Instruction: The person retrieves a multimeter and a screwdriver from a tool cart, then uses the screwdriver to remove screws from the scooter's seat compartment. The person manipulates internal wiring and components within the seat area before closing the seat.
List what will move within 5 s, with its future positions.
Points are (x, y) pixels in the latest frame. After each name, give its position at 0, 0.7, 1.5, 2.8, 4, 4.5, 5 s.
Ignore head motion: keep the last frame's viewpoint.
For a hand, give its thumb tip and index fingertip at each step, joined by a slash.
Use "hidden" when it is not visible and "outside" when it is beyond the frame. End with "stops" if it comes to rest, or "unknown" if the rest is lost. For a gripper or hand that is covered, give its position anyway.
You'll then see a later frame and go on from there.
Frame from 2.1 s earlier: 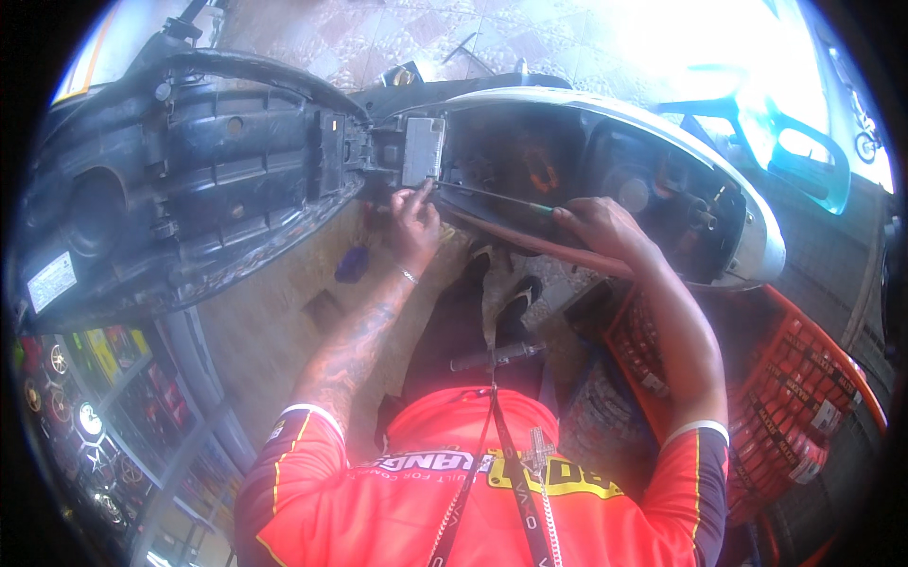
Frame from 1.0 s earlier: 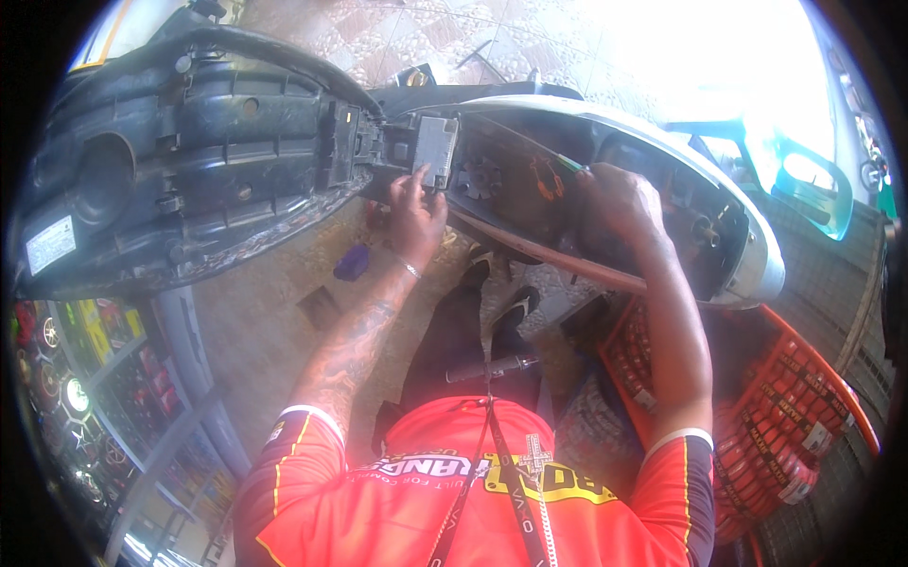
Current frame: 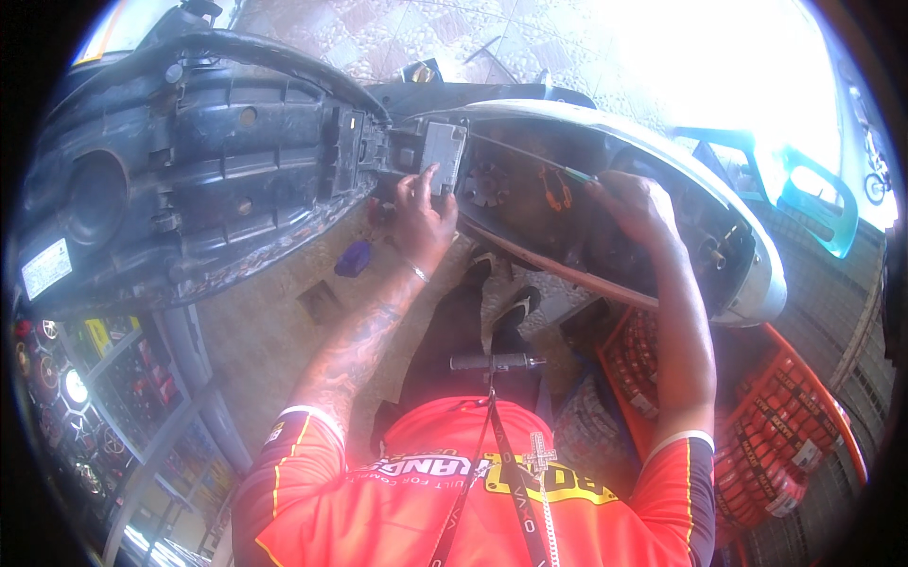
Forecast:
long screwdriver with teal handle: (556, 166) (555, 158) (542, 163) (525, 148) (515, 146) (518, 147) (576, 168)
left hand: (449, 198)/(434, 165) (454, 197)/(433, 162) (458, 164)/(451, 134) stops
right hand: (587, 187)/(602, 182) (594, 180)/(601, 167) (549, 174)/(555, 166) (550, 158)/(544, 152) (530, 157)/(532, 140) (521, 161)/(517, 137) (503, 150)/(505, 134)

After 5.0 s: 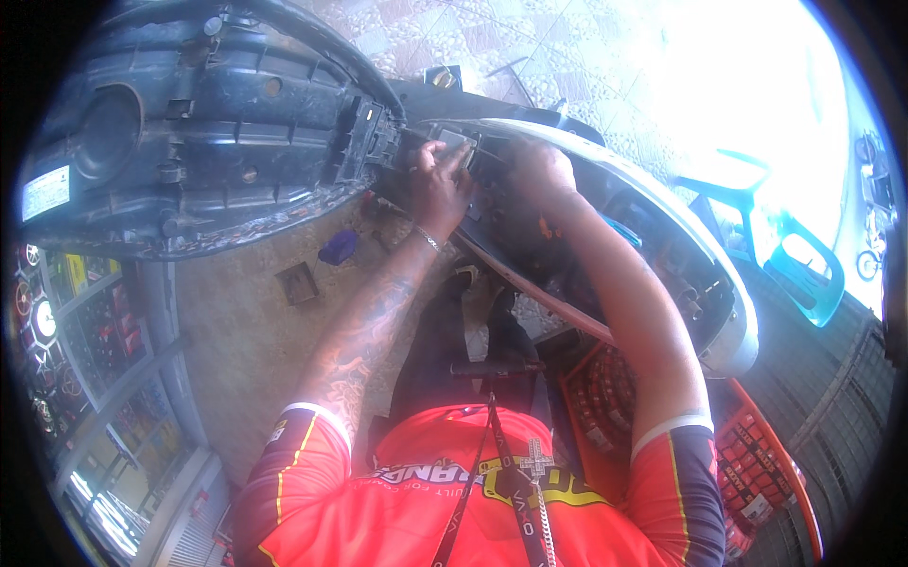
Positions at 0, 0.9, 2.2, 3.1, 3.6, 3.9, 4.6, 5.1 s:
right hand: (507, 169)/(513, 154) (484, 159)/(491, 151) (478, 152)/(484, 147) (476, 152)/(482, 146) (477, 152)/(483, 146) (475, 153)/(480, 147) (475, 153)/(478, 149) (503, 165)/(502, 152)

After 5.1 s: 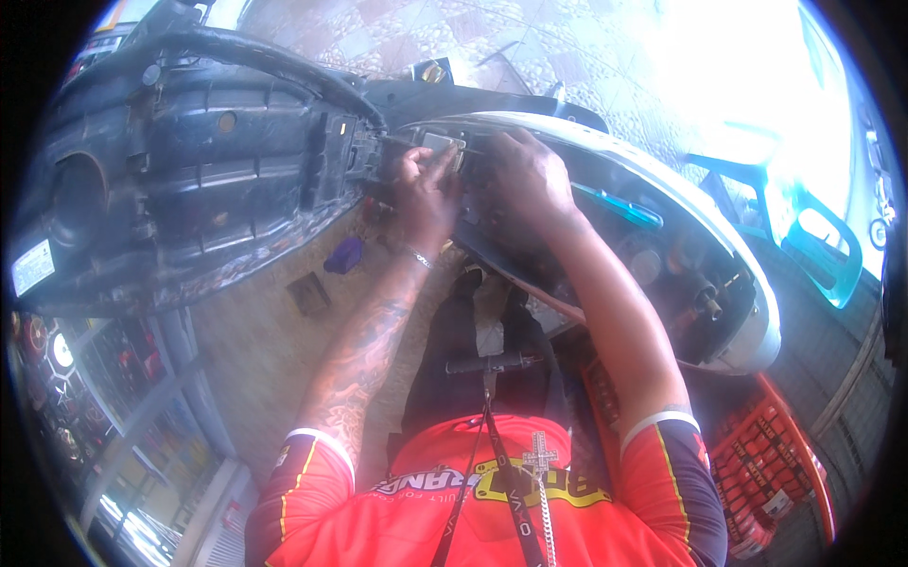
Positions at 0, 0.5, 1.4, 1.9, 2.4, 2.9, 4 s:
long screwdriver with teal handle: (579, 189) (583, 200) (594, 200) (556, 179) (558, 187) stops
right hand: (497, 164)/(495, 150) (497, 165)/(494, 160) (508, 174)/(502, 145) (617, 214)/(620, 194) (612, 214)/(618, 203) (608, 210)/(617, 201) (600, 215)/(607, 194)

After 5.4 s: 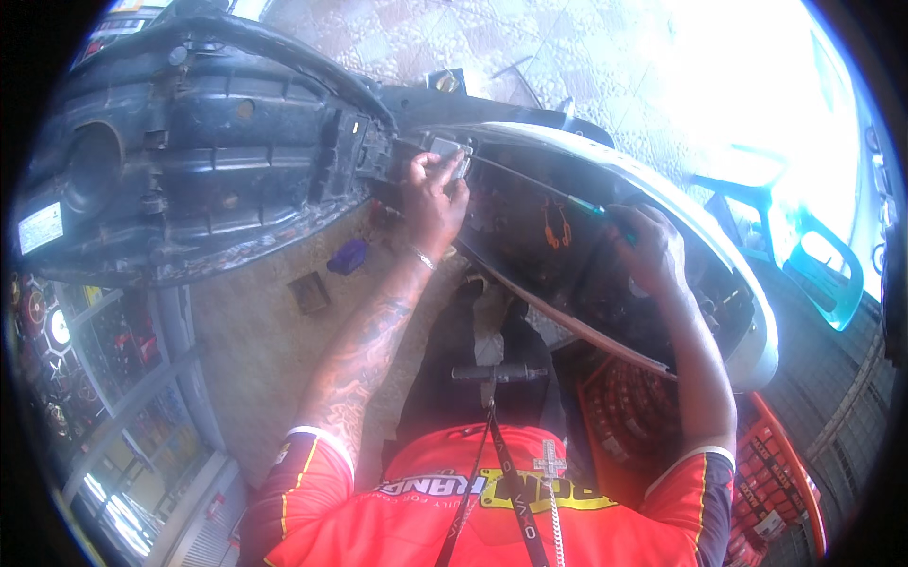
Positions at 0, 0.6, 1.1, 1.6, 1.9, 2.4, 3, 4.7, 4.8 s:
long screwdriver with teal handle: (563, 194) (560, 194) (561, 196) (560, 192) (582, 207) (421, 265) (386, 318) (431, 393) (429, 389)
left hand: (460, 182)/(462, 154) (459, 182)/(462, 154) (459, 183)/(461, 153) (459, 185)/(461, 152) (463, 192)/(448, 154) (432, 276)/(442, 291) (394, 325)/(397, 333) (453, 403)/(447, 397) (452, 402)/(447, 396)
right hand: (606, 225)/(615, 212) (600, 218)/(611, 218) (593, 214)/(598, 221) (582, 207)/(600, 220) (613, 226)/(628, 243) (453, 336)/(446, 299) (524, 225)/(539, 195) (681, 316)/(704, 285) (680, 312)/(701, 280)

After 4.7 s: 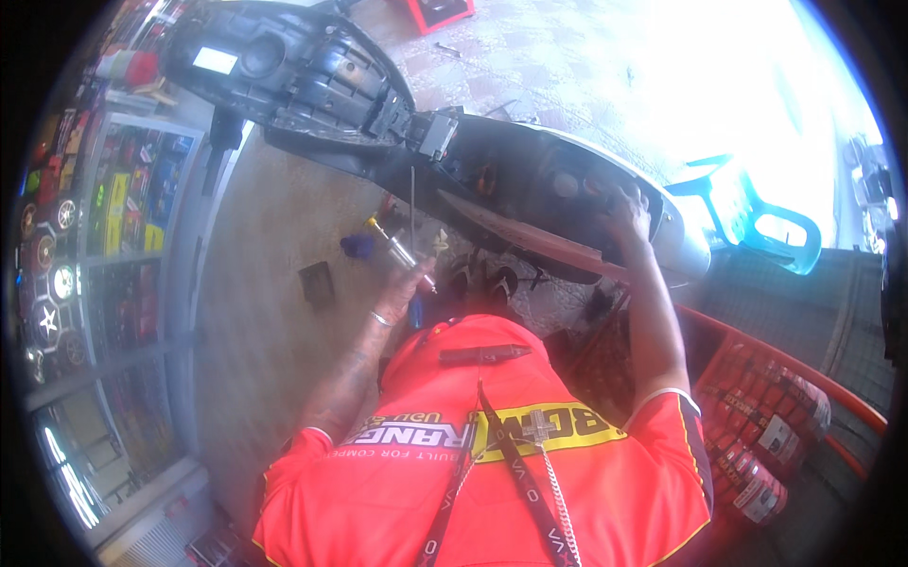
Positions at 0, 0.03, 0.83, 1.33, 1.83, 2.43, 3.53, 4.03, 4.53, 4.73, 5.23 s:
long screwdriver with teal handle: (414, 252) (414, 249) (401, 258) (364, 278) (381, 305) (373, 314) (358, 301) (353, 337) (362, 330) (365, 327) (373, 320)
black hinged scooter seat: (291, 71) (291, 71) (291, 71) (291, 71) (291, 71) (291, 71) (292, 61) (533, 138) (543, 171) stops
syringe with yellow plunger: (397, 249) (397, 245) (386, 252) (354, 270) (378, 305) (372, 306) (350, 290) (347, 291) (345, 292) (349, 292) (358, 289)
dark metal socket: hidden hidden hidden (368, 281) (383, 303) hidden (361, 293) (355, 306) (378, 304) (381, 306) (391, 301)
left hand: (429, 259)/(426, 264) (429, 259)/(426, 264) (417, 268)/(419, 262) (376, 282)/(381, 280) (393, 316)/(395, 317) (383, 310)/(390, 314) (368, 299)/(372, 305) (352, 306)/(353, 316) (367, 303)/(364, 315) (369, 304)/(367, 317) (380, 300)/(376, 313)
right hand: (605, 213)/(615, 185) (605, 214)/(614, 186) (418, 292)/(418, 251) (390, 293)/(382, 270) (396, 218)/(396, 212) (436, 176)/(432, 157) (289, 116)/(285, 92) (508, 183)/(520, 177) (550, 208)/(543, 218) (598, 216)/(626, 213) (638, 222)/(677, 225)

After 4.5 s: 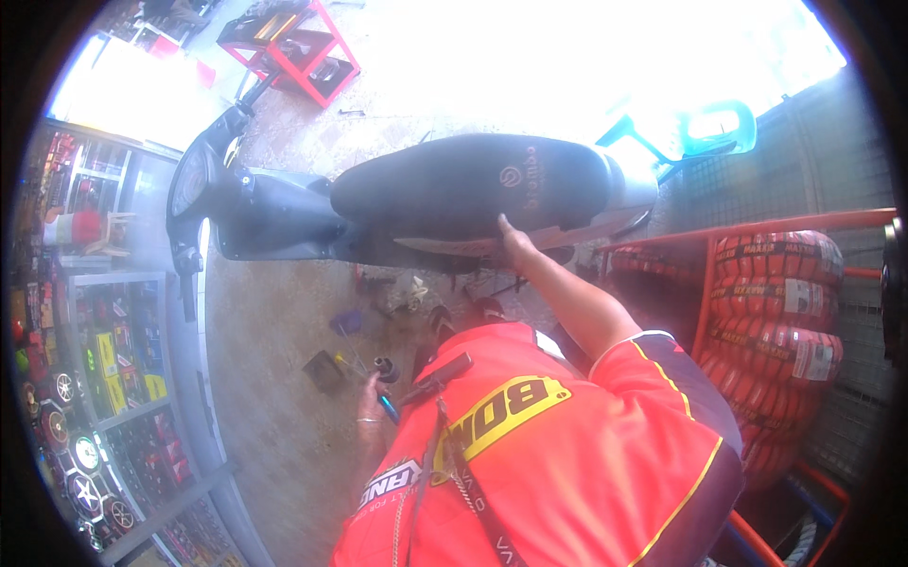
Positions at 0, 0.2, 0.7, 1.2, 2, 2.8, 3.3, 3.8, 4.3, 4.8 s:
long screwdriver with teal handle: (380, 397) (382, 393) (387, 382) (386, 371) (359, 361) (407, 355) (405, 355) (403, 340) (397, 335) (397, 335)
black hinged scooter seat: (475, 184) (478, 185) (474, 189) (467, 165) stops
syringe with yellow plunger: (350, 370) (354, 368) (361, 361) (369, 358) (367, 356) (416, 355) (405, 347) (403, 339) hidden hidden
dark metal socket: (384, 367) (388, 369) (394, 360) (402, 354) (384, 356) (446, 303) (435, 294) stops
left hand: (374, 372)/(377, 384) (377, 372)/(380, 384) (385, 363)/(386, 377) (395, 362)/(397, 369) (388, 357)/(391, 357) (426, 353)/(424, 357) (418, 349)/(416, 353) (410, 347)/(404, 351) (423, 366)/(405, 371) (410, 411)/(392, 418)
right hand: (497, 213)/(496, 226) (541, 199)/(565, 185) (579, 187)/(614, 172) (506, 212)/(514, 181) (394, 377)/(393, 351) (454, 310)/(456, 298) (452, 303)/(452, 285) (495, 330)/(498, 321) (500, 320)/(507, 312) (424, 293)/(421, 273)

